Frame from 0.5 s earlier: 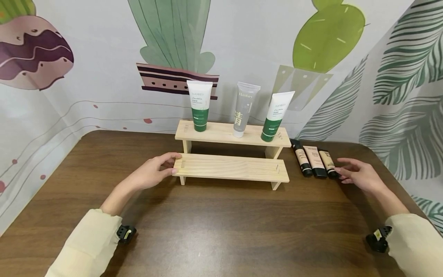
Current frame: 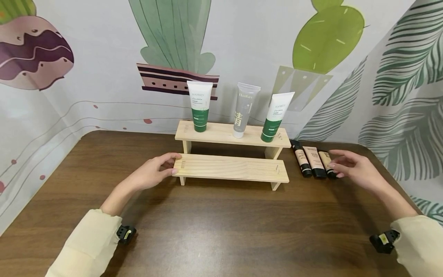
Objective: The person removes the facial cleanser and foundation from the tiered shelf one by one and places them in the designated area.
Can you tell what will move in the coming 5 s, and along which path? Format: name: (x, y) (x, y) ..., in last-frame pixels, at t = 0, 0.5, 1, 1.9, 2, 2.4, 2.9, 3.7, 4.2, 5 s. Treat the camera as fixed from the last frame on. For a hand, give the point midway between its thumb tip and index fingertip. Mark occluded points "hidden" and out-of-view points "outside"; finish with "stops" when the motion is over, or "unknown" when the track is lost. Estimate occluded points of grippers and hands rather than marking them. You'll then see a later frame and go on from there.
right hand: (332, 159) (306, 156) (283, 160) (246, 155) (241, 153) (225, 144) (214, 130) (205, 120) (202, 118) (207, 125)

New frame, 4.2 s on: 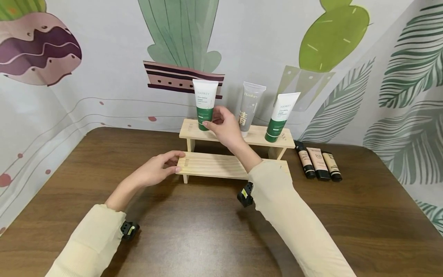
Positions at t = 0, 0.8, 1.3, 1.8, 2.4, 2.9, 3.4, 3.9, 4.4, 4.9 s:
white and green cleanser tube: (205, 105) (210, 112) (218, 120) (225, 129) (239, 142) (263, 153) (296, 164) (319, 185) (324, 201) (322, 204)
right hand: (207, 116) (211, 124) (218, 132) (227, 140) (243, 151) (267, 164) (300, 175) (325, 196) (333, 211) (332, 212)

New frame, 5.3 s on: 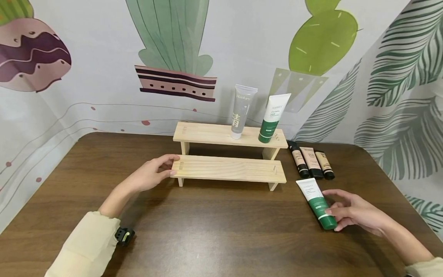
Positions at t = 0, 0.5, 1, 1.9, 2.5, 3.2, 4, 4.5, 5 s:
right hand: (327, 203) (331, 204) (332, 201) (305, 175) (276, 166) (256, 146) (243, 132) (239, 127) (240, 126)

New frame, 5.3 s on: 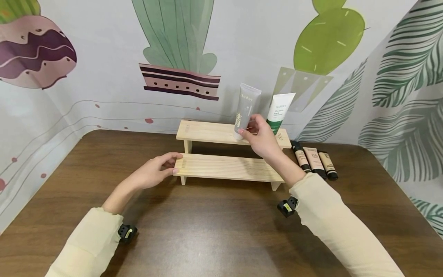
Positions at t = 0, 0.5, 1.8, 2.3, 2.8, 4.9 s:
translucent gray cleanser tube with white cap: (244, 111) (247, 117) (266, 155) (282, 164) (303, 169) hidden
right hand: (243, 125) (244, 131) (270, 167) (287, 175) (309, 180) unknown

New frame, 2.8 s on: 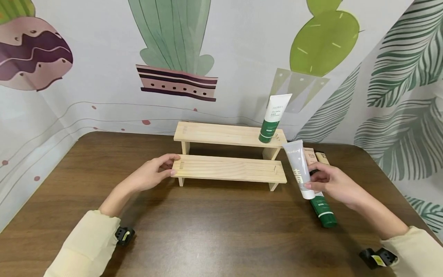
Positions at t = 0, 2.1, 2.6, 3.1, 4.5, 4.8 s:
translucent gray cleanser tube with white cap: (300, 169) hidden hidden (338, 204) (335, 200) (335, 200)

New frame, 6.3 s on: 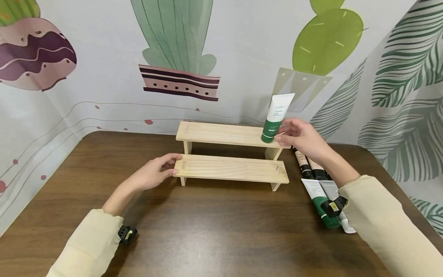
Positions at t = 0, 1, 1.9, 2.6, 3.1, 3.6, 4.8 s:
white and green cleanser tube: (276, 118) (279, 121) (301, 140) (337, 166) (356, 190) (360, 204) (359, 206)
right hand: (278, 132) (276, 132) (303, 151) (343, 177) (363, 201) (369, 215) (368, 206)

